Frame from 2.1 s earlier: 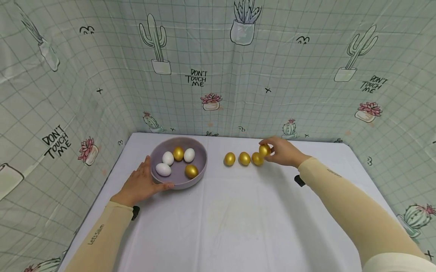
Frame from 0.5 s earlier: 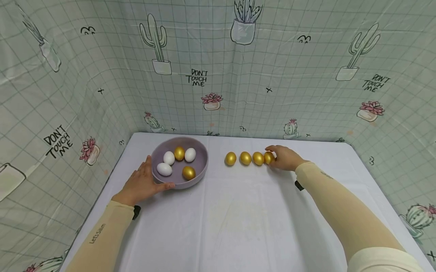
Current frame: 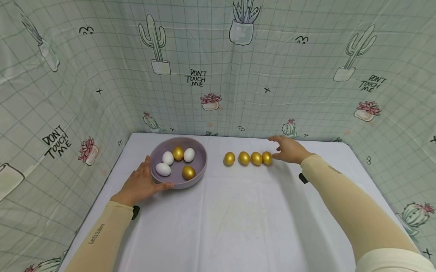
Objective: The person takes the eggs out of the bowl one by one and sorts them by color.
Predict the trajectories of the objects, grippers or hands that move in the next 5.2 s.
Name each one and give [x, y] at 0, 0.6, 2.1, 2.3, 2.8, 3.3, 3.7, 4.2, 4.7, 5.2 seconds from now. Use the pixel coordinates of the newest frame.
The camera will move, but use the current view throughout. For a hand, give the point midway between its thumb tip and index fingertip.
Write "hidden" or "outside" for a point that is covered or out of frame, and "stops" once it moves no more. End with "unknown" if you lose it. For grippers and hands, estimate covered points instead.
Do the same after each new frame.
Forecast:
gold egg: [189, 172] [189, 172] [188, 172] [187, 172] [187, 172] [186, 171] [184, 170] [183, 161] [201, 151] [230, 145]
right hand: [271, 148] [231, 140] [187, 169] [187, 170] [187, 170] [186, 169] [185, 168] [184, 161] [200, 152] [229, 147]

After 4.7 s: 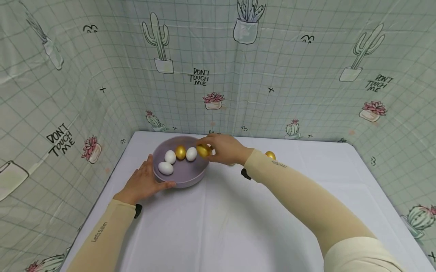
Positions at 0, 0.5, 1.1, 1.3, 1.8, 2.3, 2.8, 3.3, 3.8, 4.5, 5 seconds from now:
gold egg: [204, 150] [233, 145] [267, 147] [273, 148] [281, 152] [282, 155] [281, 158] stops
right hand: [203, 151] [232, 146] [266, 147] [272, 148] [280, 151] [282, 155] [280, 157] [278, 157] [279, 157] [280, 146] [247, 138]

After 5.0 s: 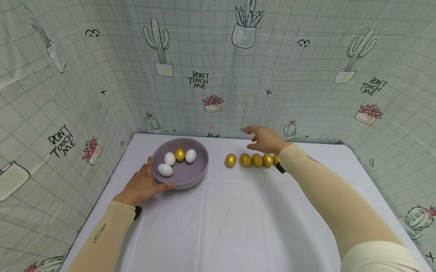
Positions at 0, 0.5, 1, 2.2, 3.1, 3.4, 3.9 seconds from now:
gold egg: [180, 155] [180, 155] [180, 155] [180, 155] [178, 169] stops
right hand: [246, 139] [213, 143] [198, 145] [181, 155] [182, 167] [182, 168] [178, 169]

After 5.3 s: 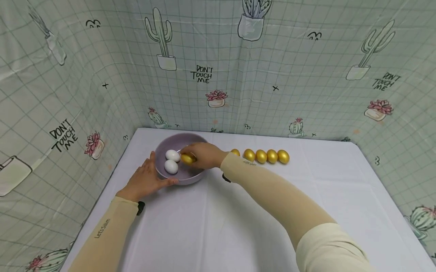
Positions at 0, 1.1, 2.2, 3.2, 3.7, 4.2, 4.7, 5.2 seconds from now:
gold egg: [187, 159] [236, 142] [284, 147] [294, 157] stops
right hand: [188, 159] [237, 143] [283, 148] [293, 156] [291, 157] [293, 158] [297, 155] [288, 141]

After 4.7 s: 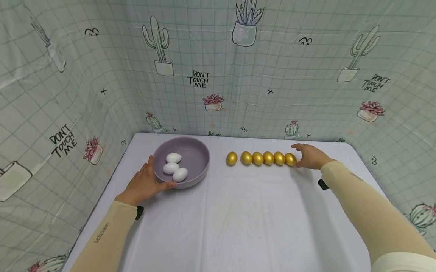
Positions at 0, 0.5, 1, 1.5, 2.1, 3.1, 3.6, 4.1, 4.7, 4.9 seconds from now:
right hand: [293, 156] [284, 143] [249, 136] [216, 142] [187, 159] [180, 173] stops

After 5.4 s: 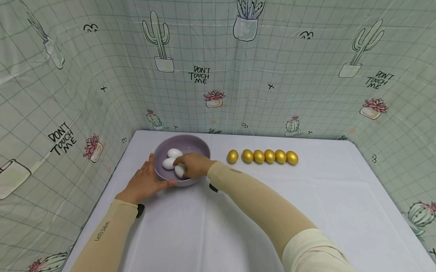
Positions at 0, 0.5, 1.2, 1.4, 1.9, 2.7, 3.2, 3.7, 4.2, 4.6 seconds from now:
white egg: [180, 171] [179, 169] [191, 154] [202, 150] [232, 158] [241, 171] stops
right hand: [181, 170] [181, 170] [191, 154] [203, 151] [231, 157] [242, 170] [242, 170] [243, 168] [239, 159] [219, 151]

